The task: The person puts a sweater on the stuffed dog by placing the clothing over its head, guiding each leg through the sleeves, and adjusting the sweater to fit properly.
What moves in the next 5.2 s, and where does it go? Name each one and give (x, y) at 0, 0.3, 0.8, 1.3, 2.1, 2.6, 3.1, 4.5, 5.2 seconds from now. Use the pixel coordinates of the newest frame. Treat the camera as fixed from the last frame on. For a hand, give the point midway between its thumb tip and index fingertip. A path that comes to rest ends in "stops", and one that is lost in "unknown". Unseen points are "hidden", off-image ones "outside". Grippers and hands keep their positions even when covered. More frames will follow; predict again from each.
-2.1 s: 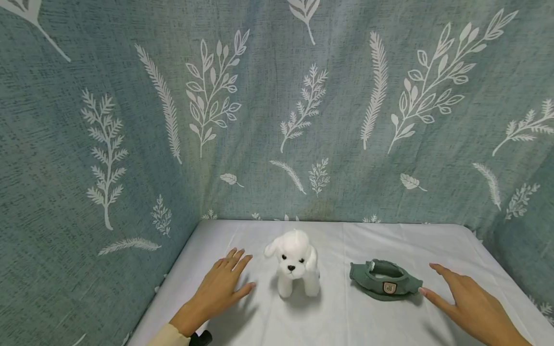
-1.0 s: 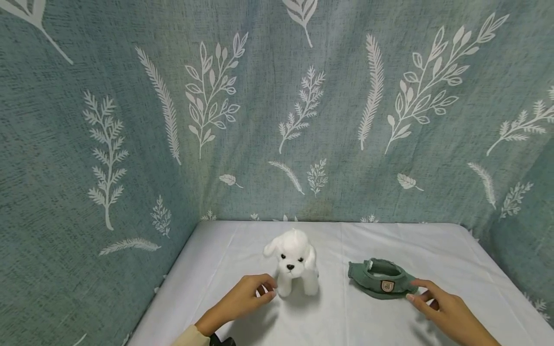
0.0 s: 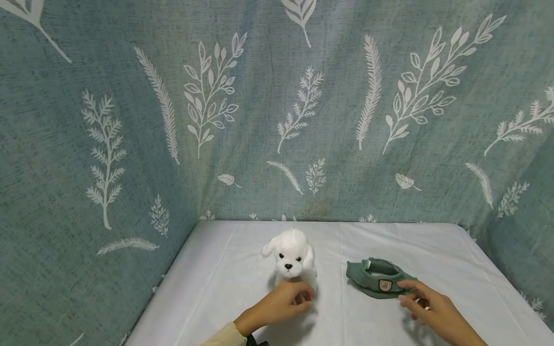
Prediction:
small green sweater with patch: (381, 280) (381, 280) (381, 280) (381, 280) (381, 281) (382, 282) (382, 283) (381, 277) (378, 264)
left hand: (307, 299) (321, 298) (341, 286) (355, 277) (366, 275) (368, 279) (368, 279) (366, 270) (364, 257)
right hand: (390, 289) (389, 290) (387, 287) (388, 281) (383, 275) (383, 278) (383, 280) (384, 272) (382, 261)

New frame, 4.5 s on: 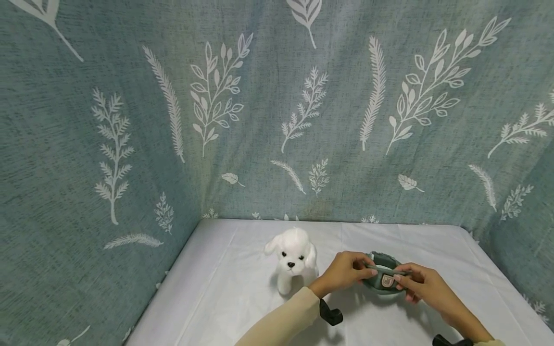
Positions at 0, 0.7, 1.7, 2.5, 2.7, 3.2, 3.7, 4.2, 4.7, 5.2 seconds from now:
small green sweater with patch: (383, 277) (380, 264) (374, 251) (349, 237) (342, 234) (325, 227) (309, 229) (298, 234) (295, 239) (293, 248)
left hand: (369, 269) (367, 256) (359, 244) (333, 231) (327, 229) (311, 222) (293, 223) (282, 227) (278, 233) (269, 238)
right hand: (386, 272) (384, 261) (379, 246) (353, 235) (347, 232) (330, 227) (312, 227) (301, 231) (297, 235) (295, 237)

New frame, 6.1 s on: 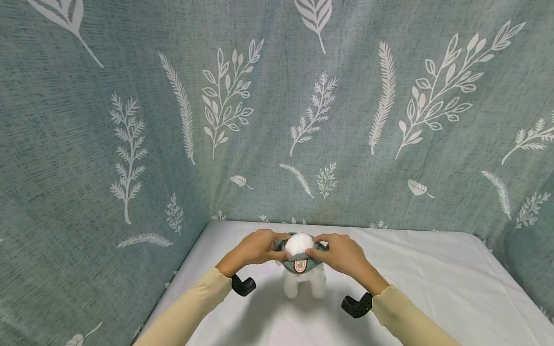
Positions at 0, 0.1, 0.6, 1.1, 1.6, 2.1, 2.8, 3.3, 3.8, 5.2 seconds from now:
white stuffed dog: (304, 277) (304, 277) (304, 277) (303, 256) stops
small green sweater with patch: (300, 262) (301, 263) (302, 264) (302, 273) (306, 273) stops
left hand: (285, 246) (286, 247) (288, 247) (287, 253) (282, 256) (284, 254) (284, 257) (287, 255) stops
right hand: (301, 247) (301, 248) (301, 245) (303, 252) (308, 254) stops

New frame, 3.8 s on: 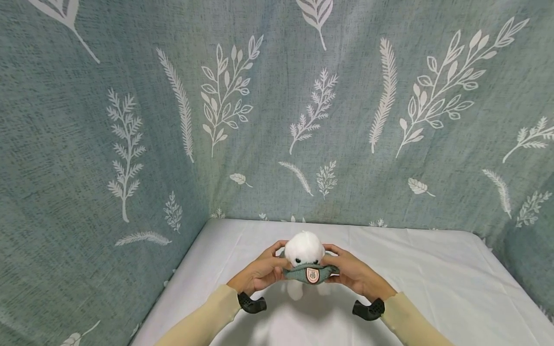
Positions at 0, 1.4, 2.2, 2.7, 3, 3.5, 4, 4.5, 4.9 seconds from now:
small green sweater with patch: (308, 273) (306, 275) (307, 280) (310, 283) (309, 284) (310, 285) (310, 285) (312, 284) (316, 274)
left hand: (287, 255) (287, 253) (288, 256) (290, 260) (290, 261) (292, 262) (292, 262) (294, 261) (300, 258)
right hand: (310, 254) (307, 254) (310, 262) (314, 263) (313, 264) (311, 266) (311, 266) (312, 264) (316, 258)

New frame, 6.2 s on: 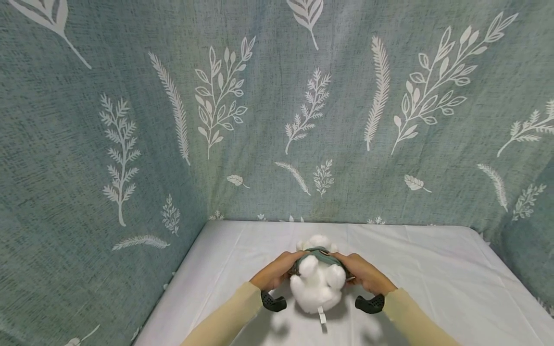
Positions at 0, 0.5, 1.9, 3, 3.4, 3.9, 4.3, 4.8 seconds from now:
white stuffed dog: (318, 278) (317, 279) (311, 286) stops
small green sweater with patch: (319, 255) (319, 255) (321, 251) (323, 256) (325, 258) (326, 264) (328, 264) (328, 270)
left hand: (303, 257) (301, 258) (318, 267) (311, 261) (313, 255) (318, 265) stops
right hand: (322, 260) (323, 261) (321, 261) (319, 267) (334, 252) (329, 257) (327, 260) (327, 270)

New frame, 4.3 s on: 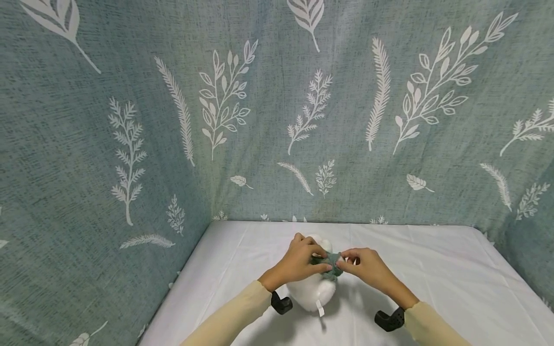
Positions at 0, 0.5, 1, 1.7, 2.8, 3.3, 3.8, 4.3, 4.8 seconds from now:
white stuffed dog: (315, 285) (315, 286) (316, 285) (318, 286) (318, 287) (320, 287) (325, 282) (330, 283) (330, 283)
small green sweater with patch: (331, 263) (330, 269) (327, 268) (328, 270) (329, 268) (331, 268) (340, 271) (335, 263) (331, 261)
left hand: (322, 262) (322, 264) (313, 267) (321, 264) (316, 265) (320, 264) (320, 254) (317, 265) (309, 267)
right hand: (329, 259) (329, 269) (338, 268) (332, 272) (329, 271) (335, 274) (341, 283) (349, 292) (341, 273)

